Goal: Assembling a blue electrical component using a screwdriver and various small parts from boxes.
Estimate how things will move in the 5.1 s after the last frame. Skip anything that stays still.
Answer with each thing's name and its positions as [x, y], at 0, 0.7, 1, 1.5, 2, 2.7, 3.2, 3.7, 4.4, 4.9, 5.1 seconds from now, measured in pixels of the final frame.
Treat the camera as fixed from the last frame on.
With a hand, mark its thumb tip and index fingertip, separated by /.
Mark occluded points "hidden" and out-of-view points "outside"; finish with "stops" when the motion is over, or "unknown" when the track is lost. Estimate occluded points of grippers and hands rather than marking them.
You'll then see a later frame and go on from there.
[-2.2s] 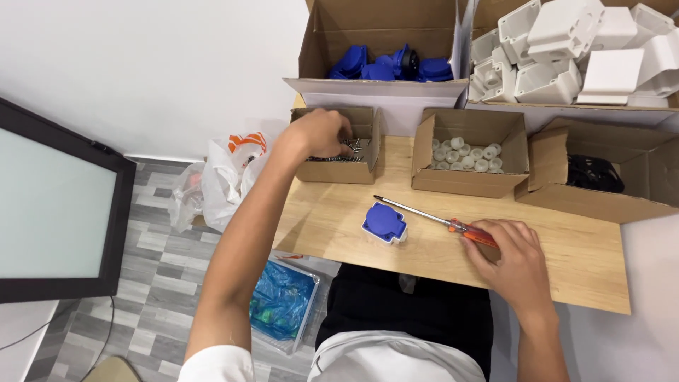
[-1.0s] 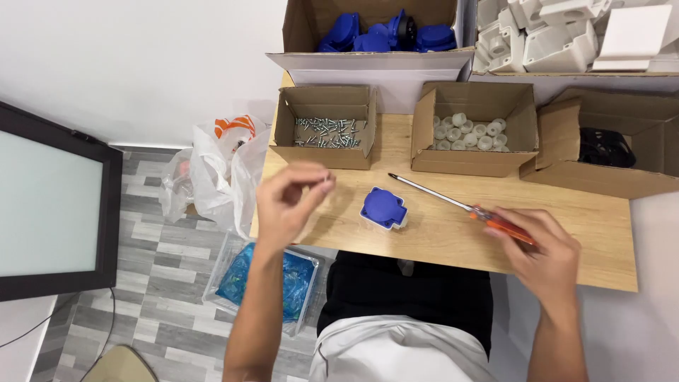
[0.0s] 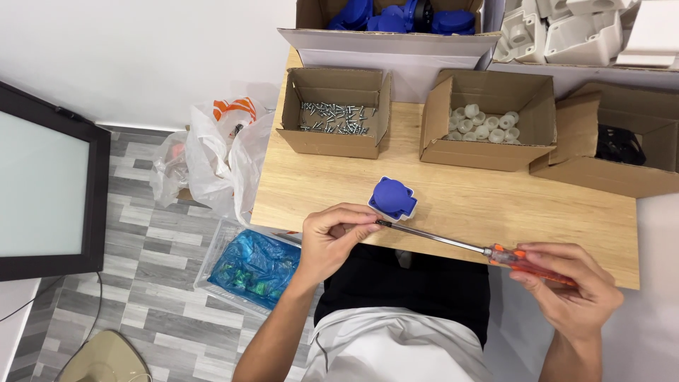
orange-handled screwdriver: [485, 251] [473, 262] [499, 261] [519, 255] [503, 213] [459, 186] [448, 190] [445, 184] stops
blue and white electrical socket: [393, 198] [393, 198] [393, 198] [393, 198] [407, 198] stops
small silver screw: [378, 222] [365, 231] [376, 241] [398, 252] [419, 222] [413, 213] stops
left hand: [377, 231]/[376, 222] [367, 236]/[367, 230] [371, 245]/[374, 243] [395, 248]/[384, 196] [417, 217]/[413, 177] [425, 220]/[414, 178] stops
right hand: [511, 273]/[530, 256] [521, 290]/[530, 277] [576, 291]/[617, 281] [612, 274]/outside [575, 221]/[664, 172] [507, 181]/[531, 122] [492, 183]/[491, 125] [470, 170]/[488, 109] [441, 198]/[468, 151] [436, 194]/[471, 130] [447, 192]/[477, 117]

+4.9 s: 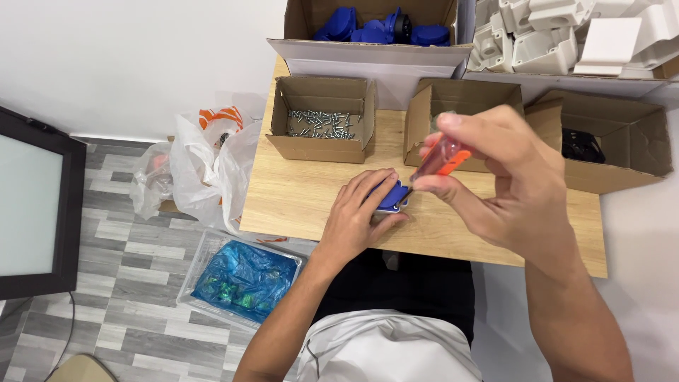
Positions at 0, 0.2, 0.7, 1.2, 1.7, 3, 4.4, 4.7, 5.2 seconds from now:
right hand: [416, 186]/[444, 124] [426, 183]/[448, 113] [439, 171]/[442, 119] [430, 176]/[450, 117] [430, 172]/[449, 119] [409, 189]/[450, 114] [425, 180]/[443, 120] [432, 174]/[441, 114] [440, 168]/[439, 109]

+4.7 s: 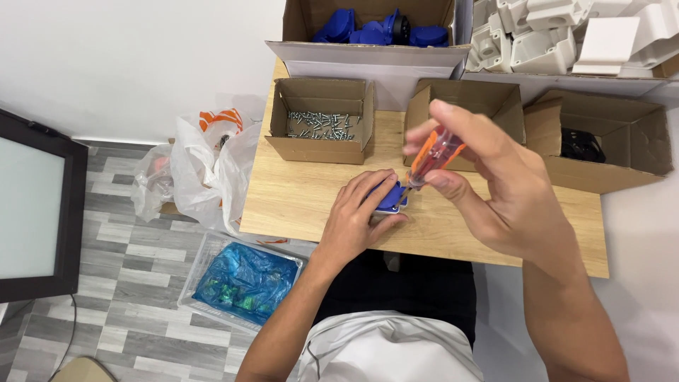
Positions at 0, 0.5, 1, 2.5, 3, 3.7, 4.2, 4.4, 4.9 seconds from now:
orange-handled screwdriver: [417, 177] [417, 176] [419, 183] [418, 176] [450, 181] [502, 160] [559, 179] [550, 203] [522, 263]
left hand: [407, 218]/[395, 177] [407, 218]/[395, 179] [406, 219]/[395, 178] [408, 216]/[391, 179] [412, 215]/[396, 179] [411, 217]/[394, 181] [368, 163]/[355, 128] [333, 115]/[332, 115] [316, 127]/[321, 130]
right hand: [430, 175]/[438, 114] [438, 168]/[436, 109] [435, 177]/[436, 115] [394, 154]/[435, 128] [433, 172]/[501, 129] [500, 149]/[579, 97] [614, 189]/[605, 192] [597, 234]/[585, 221] [525, 309]/[528, 267]

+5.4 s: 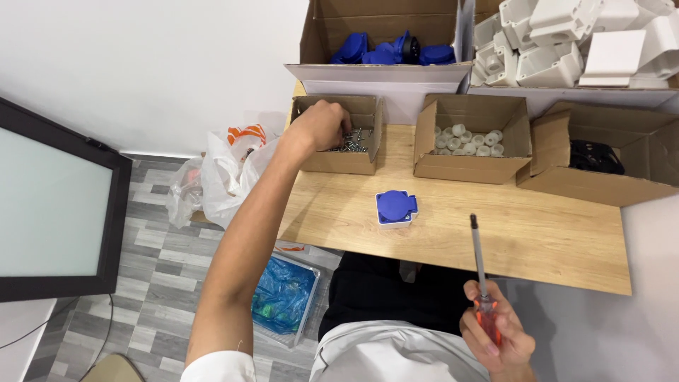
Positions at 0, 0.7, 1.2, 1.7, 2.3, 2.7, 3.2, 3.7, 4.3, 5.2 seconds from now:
orange-handled screwdriver: [483, 291] [442, 283] [417, 276] [417, 274] [416, 272] [411, 269] [356, 254] [295, 228] [341, 182] [357, 187]
small silver screw: hidden [365, 182] [363, 198] [364, 205] [355, 211] [345, 206] [278, 217] [330, 243] [364, 207] [362, 203]
left hand: [331, 137]/[347, 134] [356, 179]/[354, 173] [355, 197]/[365, 194] [360, 203]/[363, 199] [356, 210]/[352, 208] [349, 210]/[342, 197] [383, 265]/[392, 267] [318, 245]/[259, 204] [366, 200]/[290, 140] [382, 212]/[328, 151]
right hand: [499, 318]/[482, 294] [450, 311]/[448, 279] [421, 302]/[420, 277] [423, 303]/[421, 277] [424, 293]/[423, 276] [418, 286]/[415, 267] [397, 281]/[388, 265] [388, 240]/[405, 177] [382, 228]/[385, 187] [387, 224]/[385, 187]

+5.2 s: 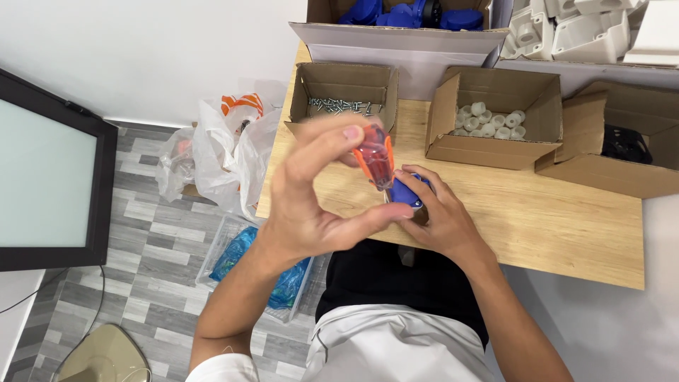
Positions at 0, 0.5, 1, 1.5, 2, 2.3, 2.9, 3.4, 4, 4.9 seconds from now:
orange-handled screwdriver: [382, 180] [381, 182] [385, 175] [389, 176] [389, 176] [388, 166] [387, 166] [393, 171] [392, 170] [398, 176]
left hand: [407, 209]/[352, 137] [353, 160]/[379, 140] [377, 152]/[389, 121] [377, 151]/[395, 124] [378, 147]/[391, 118] [387, 157]/[400, 118] [396, 169]/[400, 122] [380, 153]/[404, 114] [412, 170]/[407, 114] [387, 159]/[414, 109]

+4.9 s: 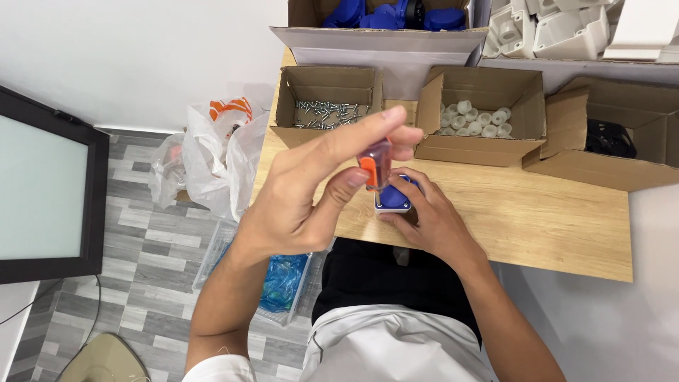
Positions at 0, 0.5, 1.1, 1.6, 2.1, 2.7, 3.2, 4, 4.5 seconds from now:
orange-handled screwdriver: [376, 181] [377, 181] [374, 178] [377, 164] [380, 168] [377, 174] stops
left hand: [365, 165]/[388, 115] [368, 160]/[390, 113] [370, 156]/[382, 107] [390, 171]/[385, 111] [398, 174]/[389, 116] [376, 158]/[380, 103] [376, 158]/[380, 109] [371, 170]/[376, 104] [373, 170]/[372, 98]

